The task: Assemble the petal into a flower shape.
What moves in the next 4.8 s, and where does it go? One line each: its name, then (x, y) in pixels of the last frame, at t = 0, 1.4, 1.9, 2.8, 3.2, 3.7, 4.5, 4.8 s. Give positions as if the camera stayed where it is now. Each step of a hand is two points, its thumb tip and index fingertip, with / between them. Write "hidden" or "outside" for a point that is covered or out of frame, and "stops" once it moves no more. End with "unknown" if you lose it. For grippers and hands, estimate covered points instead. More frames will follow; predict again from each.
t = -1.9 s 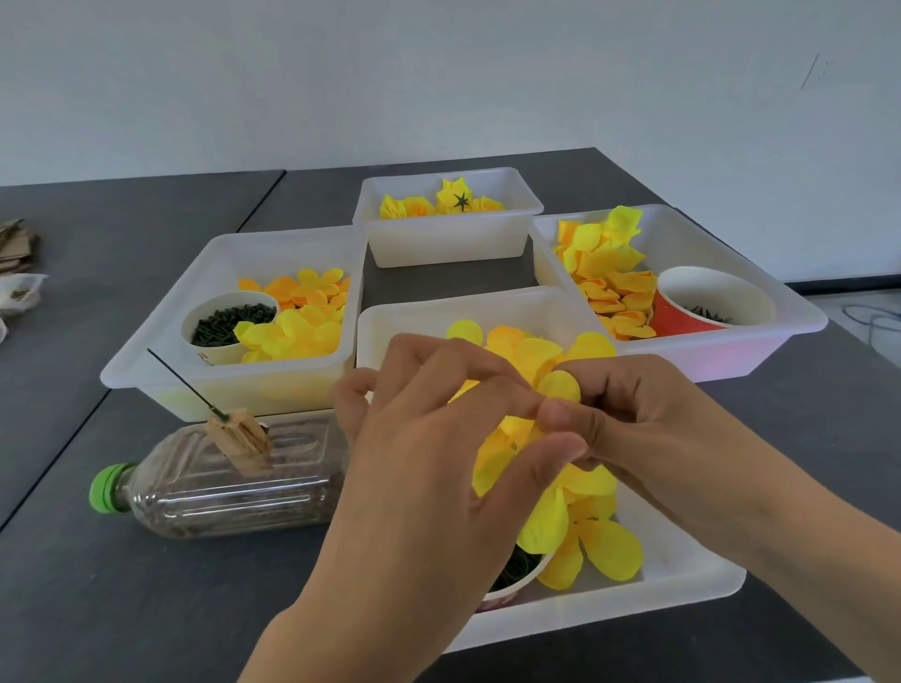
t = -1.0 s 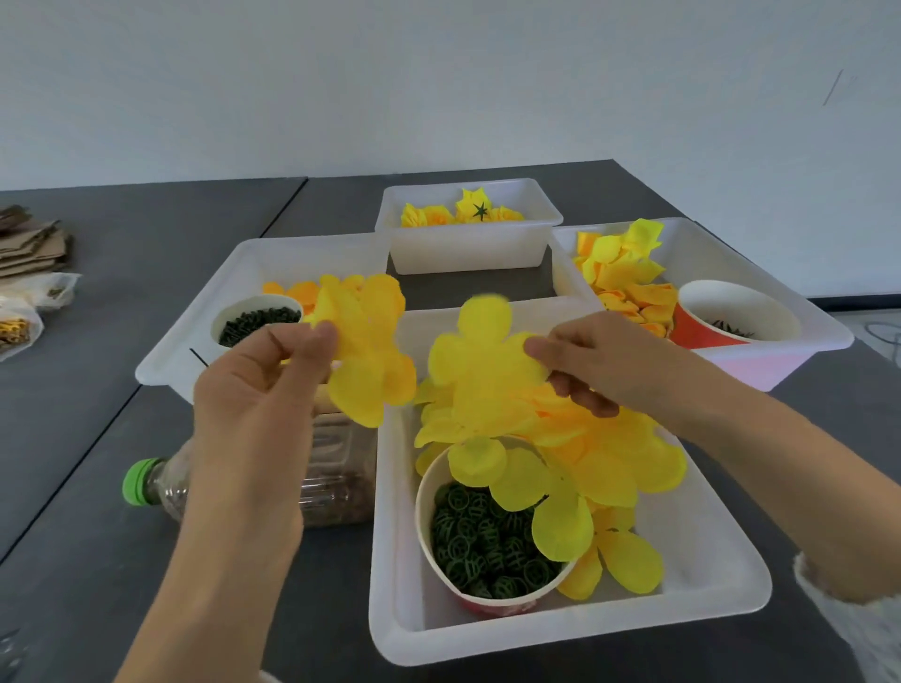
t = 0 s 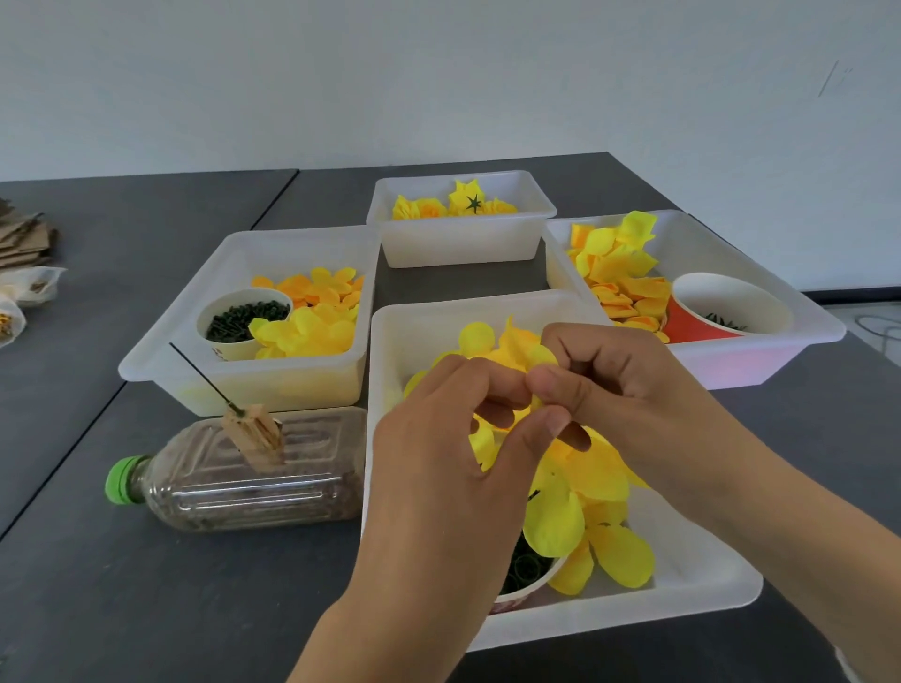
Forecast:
yellow five-lobed petal stack: (518, 380) (338, 334) (469, 353) (581, 491) (579, 494) (618, 298) hidden hidden
left hand: (564, 404)/(546, 407) (297, 321)/(309, 337) (531, 393)/(510, 401) (655, 560)/(596, 450) (602, 489)/(567, 486) (422, 329)/(411, 339) (533, 421)/(513, 369) (508, 410)/(475, 373)
right hand: (526, 363)/(564, 409) (492, 301)/(513, 352) (503, 361)/(509, 409) (565, 481)/(604, 545) (587, 472)/(586, 518) (639, 302)/(659, 335) (504, 344)/(505, 344) (512, 339)/(512, 336)

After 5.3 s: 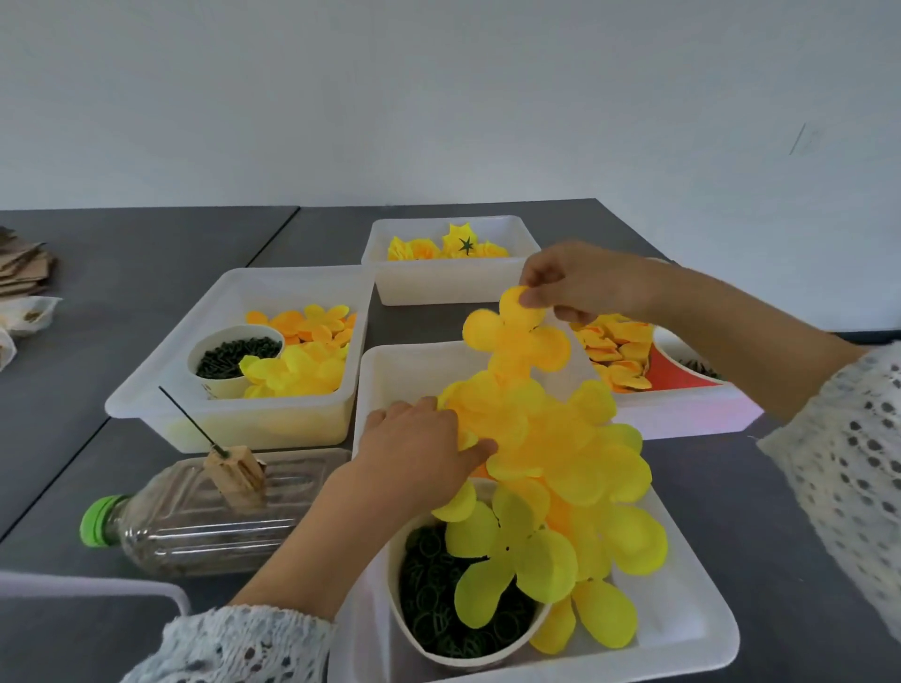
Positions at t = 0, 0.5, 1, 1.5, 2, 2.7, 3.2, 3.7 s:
yellow-orange five-lobed petal stack: (517, 335) (496, 339) (479, 378) (506, 476) (518, 470) (325, 348) (471, 424) (510, 448)
left hand: (491, 438)/(450, 433) (493, 340)/(495, 371) (462, 394)/(472, 420) (565, 483)/(561, 435) (551, 445)/(579, 418) (293, 351)/(304, 347) (480, 403)/(473, 428) (520, 438)/(527, 417)
right hand: (521, 301)/(531, 306) (529, 294)/(526, 316) (519, 433)/(532, 452) (536, 473)/(539, 501) (538, 439)/(526, 480) (545, 384)/(553, 407) (473, 401)/(496, 445) (496, 422)/(528, 461)

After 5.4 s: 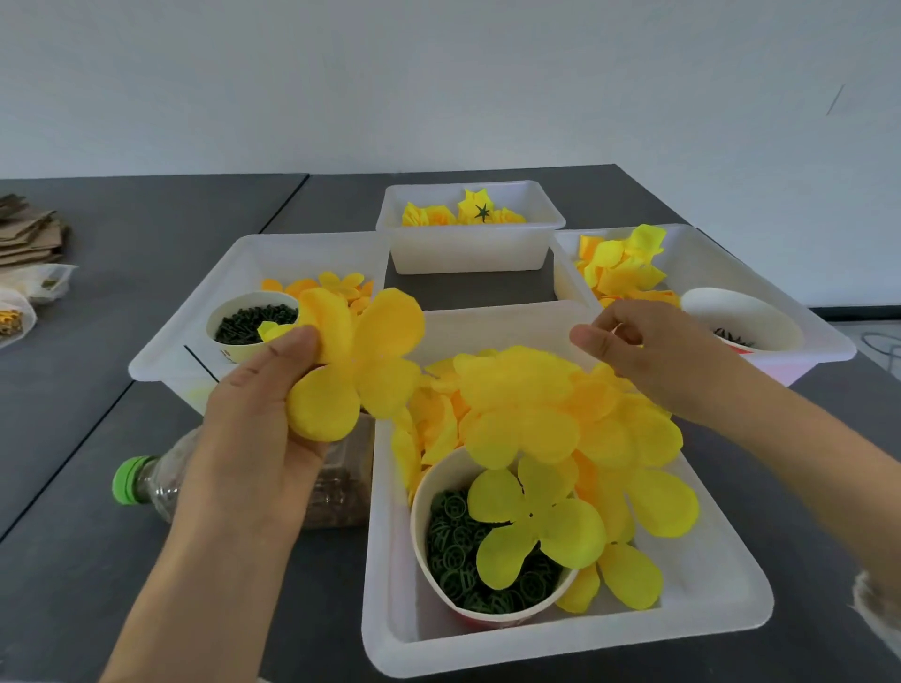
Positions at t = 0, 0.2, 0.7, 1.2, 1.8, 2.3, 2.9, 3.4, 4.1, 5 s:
yellow-orange five-lobed petal stack: hidden (408, 372) (524, 389) (525, 426) (547, 433) (565, 427) (606, 456) (596, 453) hidden hidden
pale yellow five-lobed petal: (532, 517) (532, 517) (532, 517) (532, 517) (532, 517) (532, 517) (532, 517) (532, 517) (532, 517) (615, 361)
right hand: (571, 329)/(591, 353) (546, 319)/(538, 346) (544, 398)/(544, 436) (563, 468)/(577, 495) (572, 442)/(575, 482) (617, 441)/(619, 485) (627, 436)/(614, 460) (600, 362)/(638, 435) (583, 425)/(566, 361) (644, 330)/(646, 360)

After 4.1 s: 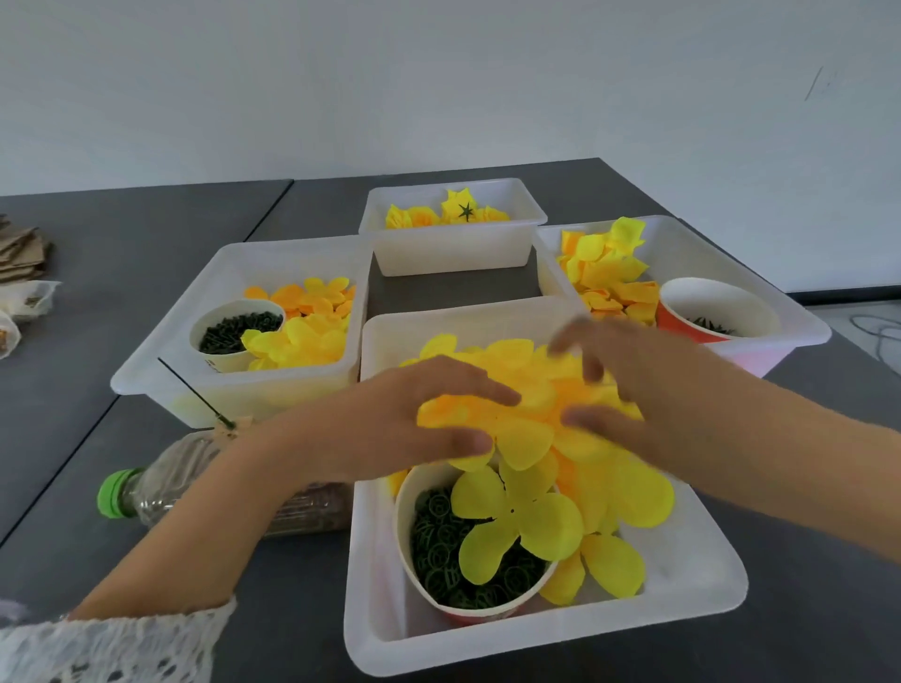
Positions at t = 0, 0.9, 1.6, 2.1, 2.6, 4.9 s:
white plastic tray of rounded petals: (536, 480) (536, 480) (536, 480) (536, 480) hidden (469, 310)
pale yellow five-lobed petal: (512, 513) (579, 355) hidden hidden hidden hidden
left hand: (494, 438)/(522, 392) (457, 306)/(464, 305) (503, 386)/(526, 371) unknown
right hand: (555, 419)/(538, 357) (612, 323)/(613, 353) (560, 389)/(535, 368) unknown

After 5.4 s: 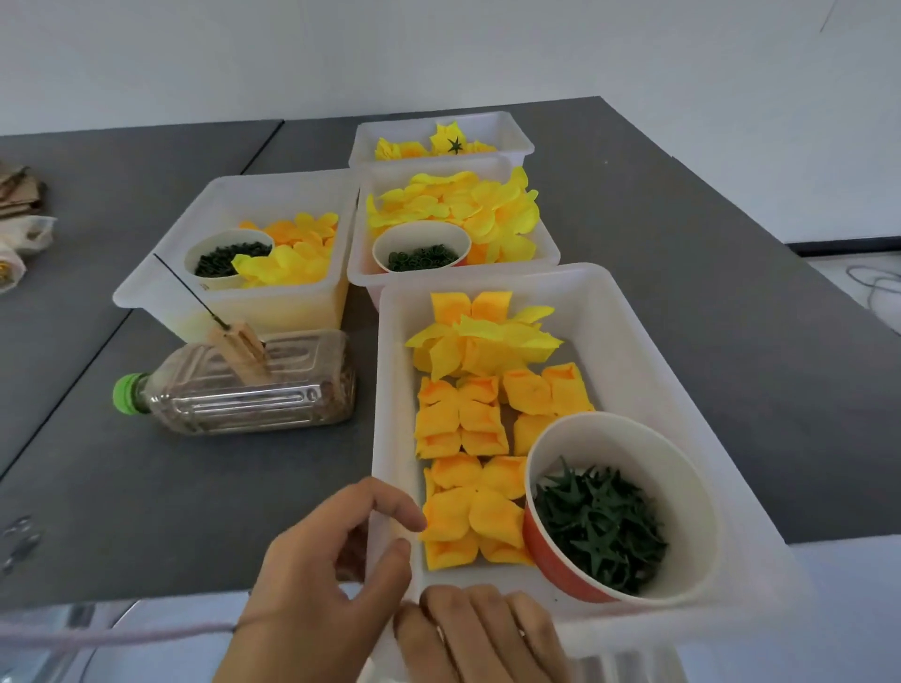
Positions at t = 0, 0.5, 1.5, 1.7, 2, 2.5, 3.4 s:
yellow-orange pointed four-lobed petal: hidden hidden (489, 268) (484, 268) (484, 267) (489, 284) (496, 302)
left hand: (408, 548)/(429, 526) (409, 265)/(445, 264) (480, 253)/(481, 268) (471, 247)/(488, 262) (466, 252)/(492, 255) (492, 274)/(469, 229) (522, 281)/(525, 303)

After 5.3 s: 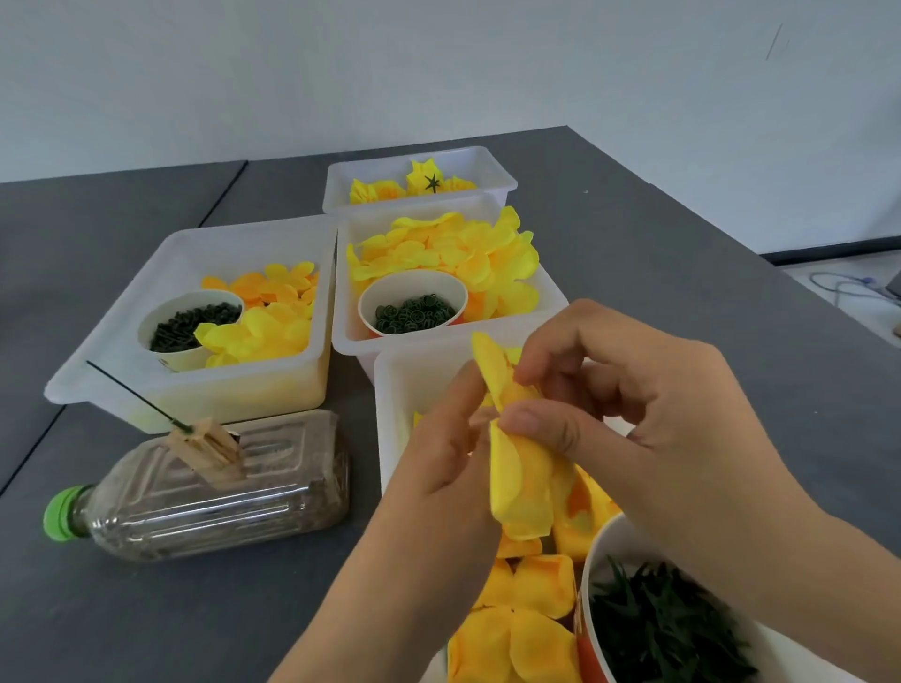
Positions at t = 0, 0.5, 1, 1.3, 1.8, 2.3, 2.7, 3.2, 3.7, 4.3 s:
yellow-orange pointed four-lobed petal: (515, 437) (534, 441) (560, 440) (527, 426) (522, 468) (532, 473) (532, 495) (525, 547) (522, 563) (536, 554)
right hand: (489, 415)/(519, 393) (508, 415)/(524, 423) (532, 417)/(541, 425) (518, 420)/(518, 350) (512, 389)/(541, 438) (513, 390)/(547, 463) (543, 414)/(559, 466) (543, 448)/(563, 464) (542, 449)/(553, 494) (530, 424)/(558, 470)

